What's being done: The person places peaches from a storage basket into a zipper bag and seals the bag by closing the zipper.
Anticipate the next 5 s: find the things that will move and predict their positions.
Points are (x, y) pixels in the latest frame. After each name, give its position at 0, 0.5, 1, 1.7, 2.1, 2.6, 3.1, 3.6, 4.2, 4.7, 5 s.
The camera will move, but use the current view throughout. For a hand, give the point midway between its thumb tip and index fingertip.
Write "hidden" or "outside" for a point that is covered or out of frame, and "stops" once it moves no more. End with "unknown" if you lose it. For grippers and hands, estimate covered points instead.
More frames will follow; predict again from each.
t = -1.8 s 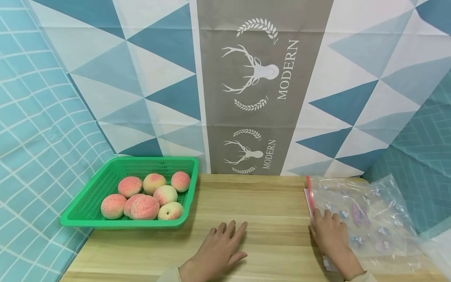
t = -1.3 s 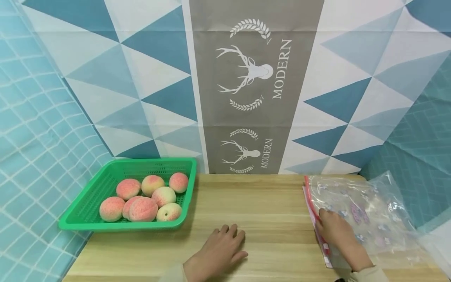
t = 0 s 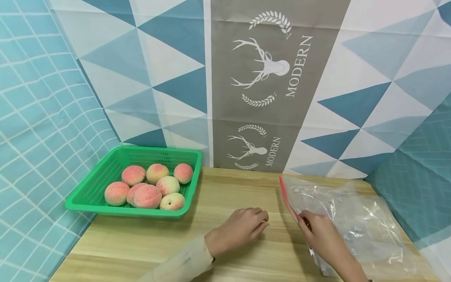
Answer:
clear zipper bag with red seal: (326, 218) (305, 217) (299, 216) (292, 205) (288, 206) (288, 207) (295, 211) (308, 215) stops
left hand: (263, 226) (263, 224) (268, 231) (259, 226) (253, 220) (251, 223) (254, 223) (240, 201) (178, 187) (173, 198) (173, 198)
right hand: (295, 222) (280, 226) (281, 227) (310, 206) (311, 202) (306, 203) (293, 208) (294, 211) (295, 214) (291, 214) (291, 215)

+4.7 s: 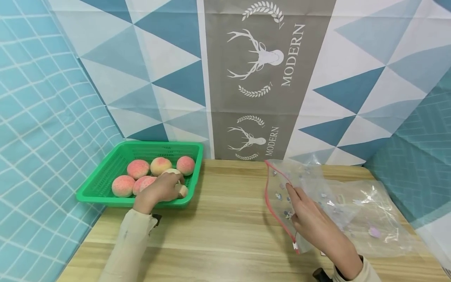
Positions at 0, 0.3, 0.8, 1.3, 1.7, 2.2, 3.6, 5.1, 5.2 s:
clear zipper bag with red seal: (301, 200) (301, 201) (300, 202) (301, 202) (298, 201) (291, 200) (288, 207) (269, 205) (268, 205)
pale yellow peach with pink blush: (180, 191) (181, 192) (177, 200) (179, 196) (184, 175) (205, 176) (252, 211) (273, 214) (272, 215)
left hand: (176, 189) (176, 189) (175, 198) (175, 196) (183, 176) (204, 178) (254, 215) (221, 189) (210, 186)
right hand: (288, 200) (288, 201) (287, 201) (288, 202) (284, 200) (277, 199) (268, 199) (284, 191) (283, 191)

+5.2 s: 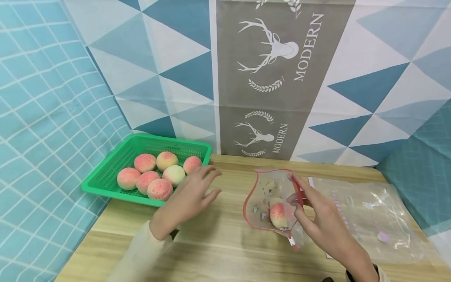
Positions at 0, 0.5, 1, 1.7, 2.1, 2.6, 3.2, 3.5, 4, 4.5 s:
large pink peach: (160, 190) (161, 190) (163, 190) (165, 188) (178, 177) (220, 184) (264, 201) (260, 204) (272, 211) (276, 206)
left hand: (216, 183) (170, 180) (161, 186) (164, 185) (178, 178) (219, 187) (261, 205) (259, 209) (254, 202) (260, 199)

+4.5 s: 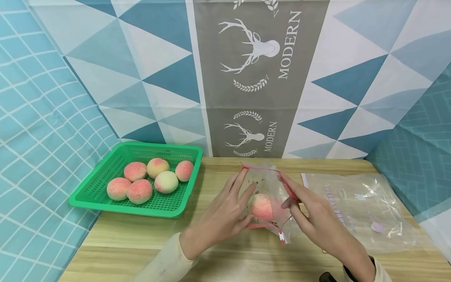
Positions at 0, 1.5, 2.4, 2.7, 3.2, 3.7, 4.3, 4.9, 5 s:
clear zipper bag with red seal: (271, 201) (279, 208) (280, 208) (281, 208) (282, 207) (280, 207) (278, 207) (271, 210) (269, 211)
large pink peach: (262, 207) (282, 214) (283, 214) (283, 214) (284, 213) (283, 214) (283, 214) (279, 216) (277, 216)
pale cream peach: (166, 182) (166, 182) (167, 188) (169, 190) (173, 188) (172, 170) (191, 172) (214, 190) (221, 193)
left hand: (250, 200) (194, 175) (162, 189) (165, 186) (170, 190) (169, 170) (189, 174) (213, 192) (220, 196)
right hand: (285, 190) (300, 182) (300, 182) (300, 181) (299, 180) (297, 180) (293, 182) (282, 187) (280, 189)

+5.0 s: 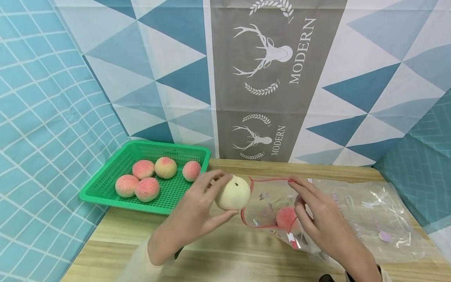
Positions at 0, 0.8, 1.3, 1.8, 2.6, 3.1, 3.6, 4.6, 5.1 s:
large pink peach: (287, 219) (280, 215) (285, 209) (285, 206) (286, 205) stops
pale cream peach: (233, 193) (265, 222) (273, 218) (286, 230) (287, 227) (287, 226) (288, 228) stops
pink and yellow peach: (192, 171) (192, 171) (192, 171) (192, 171) (192, 171) (194, 169) (189, 178) (189, 181) (188, 172)
left hand: (231, 197) (245, 214) (247, 210) (247, 206) (211, 174) (192, 170) (187, 178) (185, 182) (184, 173)
right hand: (291, 192) (280, 198) (291, 191) (287, 197) (293, 191) (295, 189) stops

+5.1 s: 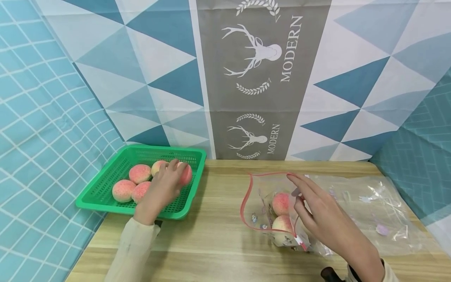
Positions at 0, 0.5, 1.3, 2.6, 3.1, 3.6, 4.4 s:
clear zipper bag with red seal: (275, 211) (275, 210) (274, 210) (289, 210) (283, 212) (284, 213) (277, 204)
pink and yellow peach: (183, 174) (187, 170) (229, 191) (272, 209) (278, 202) (273, 207) (273, 207)
left hand: (179, 176) (184, 173) (227, 198) (266, 214) (263, 212) (262, 210) (309, 225)
right hand: (289, 187) (289, 187) (287, 187) (294, 188) (292, 183) (294, 226) (310, 230)

